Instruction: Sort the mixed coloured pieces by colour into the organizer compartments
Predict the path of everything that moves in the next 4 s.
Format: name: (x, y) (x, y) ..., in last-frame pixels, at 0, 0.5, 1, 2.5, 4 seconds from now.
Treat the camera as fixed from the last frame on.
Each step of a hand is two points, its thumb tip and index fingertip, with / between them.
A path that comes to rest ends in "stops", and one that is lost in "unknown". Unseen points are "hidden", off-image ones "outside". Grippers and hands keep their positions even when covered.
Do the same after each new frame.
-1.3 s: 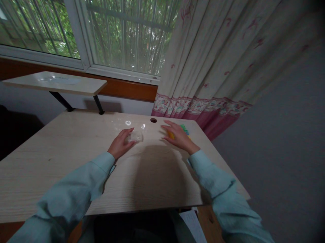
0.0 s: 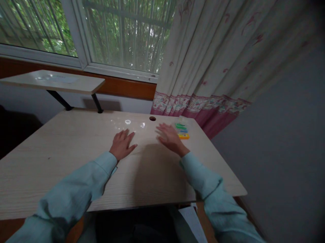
small clear plastic box: (183, 119) (183, 119) (183, 119) (183, 121) (143, 137)
right hand: (159, 138)/(157, 128) (146, 148)/(149, 138) unknown

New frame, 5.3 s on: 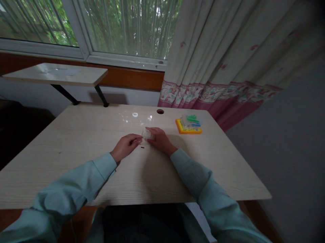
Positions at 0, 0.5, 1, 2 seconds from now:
small clear plastic box: (147, 135) (143, 134) (141, 133) (102, 122)
left hand: (141, 140)/(142, 137) (145, 140)/(146, 127) (143, 137)/(142, 124) (98, 124)/(99, 118)
right hand: (146, 139)/(146, 128) (146, 140)/(143, 131) (146, 137)/(143, 131) (113, 122)/(112, 120)

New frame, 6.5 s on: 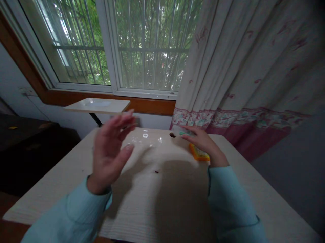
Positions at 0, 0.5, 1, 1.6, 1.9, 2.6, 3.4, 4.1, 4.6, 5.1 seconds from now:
clear plastic box for green pieces: (182, 131) (148, 149) (143, 151) (135, 154) (128, 153) (120, 146) (122, 148) (99, 145) (81, 156) (82, 157)
bunch of green pieces: hidden (152, 150) (145, 154) (137, 158) (130, 154) (119, 149) (120, 155) stops
right hand: (182, 136)/(181, 127) (146, 155)/(146, 144) (146, 155)/(146, 152) (139, 153)/(139, 154) (132, 141)/(133, 143) (133, 146)/(130, 143) (138, 154)/(134, 151) (136, 138)/(133, 130) (197, 127)/(195, 125) (203, 150)/(202, 140)

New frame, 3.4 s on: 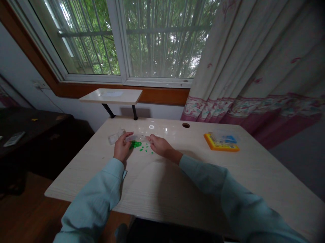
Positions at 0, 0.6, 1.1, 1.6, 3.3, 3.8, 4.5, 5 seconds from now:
clear plastic box for green pieces: (137, 138) (117, 134) (100, 145) (103, 146) stops
clear plastic box for blue pieces: (225, 138) (225, 138) (225, 138) (220, 136) (179, 130) (179, 131) (173, 133) (171, 134)
bunch of blue pieces: (230, 139) (230, 139) (230, 139) hidden (183, 131) (183, 132) (178, 134) (177, 135)
left hand: (130, 141)/(133, 133) (106, 132)/(106, 128) (89, 145)/(85, 148) (92, 140)/(80, 132) (127, 135)/(126, 134) (125, 132)/(122, 127) (147, 150)/(143, 140) (150, 145)/(148, 145)
right hand: (152, 144)/(148, 141) (153, 128)/(149, 120) (215, 117)/(212, 115) (218, 140)/(217, 130) (173, 136)/(172, 123) (173, 137)/(171, 124) (169, 140)/(166, 127) (168, 142)/(165, 128)

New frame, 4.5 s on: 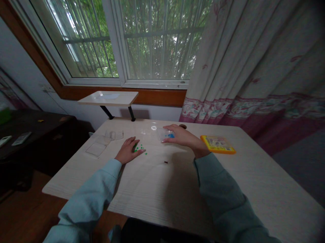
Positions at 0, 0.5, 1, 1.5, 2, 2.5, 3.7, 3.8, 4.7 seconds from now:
clear plastic box for blue pieces: (167, 134) (165, 135) (161, 136) (146, 138) (145, 138) (144, 139) (150, 141) (149, 142) (139, 136)
bunch of blue pieces: (171, 136) (170, 136) (166, 136) (154, 140) (152, 141) (151, 143) (155, 145) (153, 145) (139, 139)
left hand: (143, 151)/(140, 141) (146, 146)/(144, 146) (156, 146)/(153, 135) (144, 143)/(142, 132) (145, 143)/(144, 134) (144, 143)/(145, 134) (143, 138)/(146, 133) (145, 138)/(143, 133) (135, 133)/(135, 129)
right hand: (163, 142)/(162, 128) (162, 143)/(161, 129) (160, 143)/(157, 127) (150, 143)/(145, 137) (151, 141)/(146, 138) (151, 141)/(148, 138) (155, 132)/(156, 135) (153, 132)/(155, 135) (151, 141)/(149, 137)

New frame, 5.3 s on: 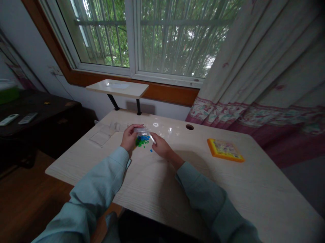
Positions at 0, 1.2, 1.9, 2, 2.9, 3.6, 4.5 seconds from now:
clear plastic box for blue pieces: (144, 134) (138, 119) stops
clear plastic box with pale yellow pieces: (225, 147) (225, 147) (220, 146) (221, 146) (152, 136) (150, 137) (157, 142)
left hand: (140, 133)/(142, 127) (131, 118)/(129, 119) (146, 130)/(145, 120) (149, 134)/(149, 125) (150, 136)/(152, 128) (152, 137)/(152, 128) (152, 143)/(155, 132)
right hand: (155, 145)/(148, 132) (209, 121)/(204, 119) (223, 150)/(222, 138) (221, 147)/(223, 138) (156, 137)/(155, 135) (156, 137)/(155, 136) (161, 129)/(162, 134)

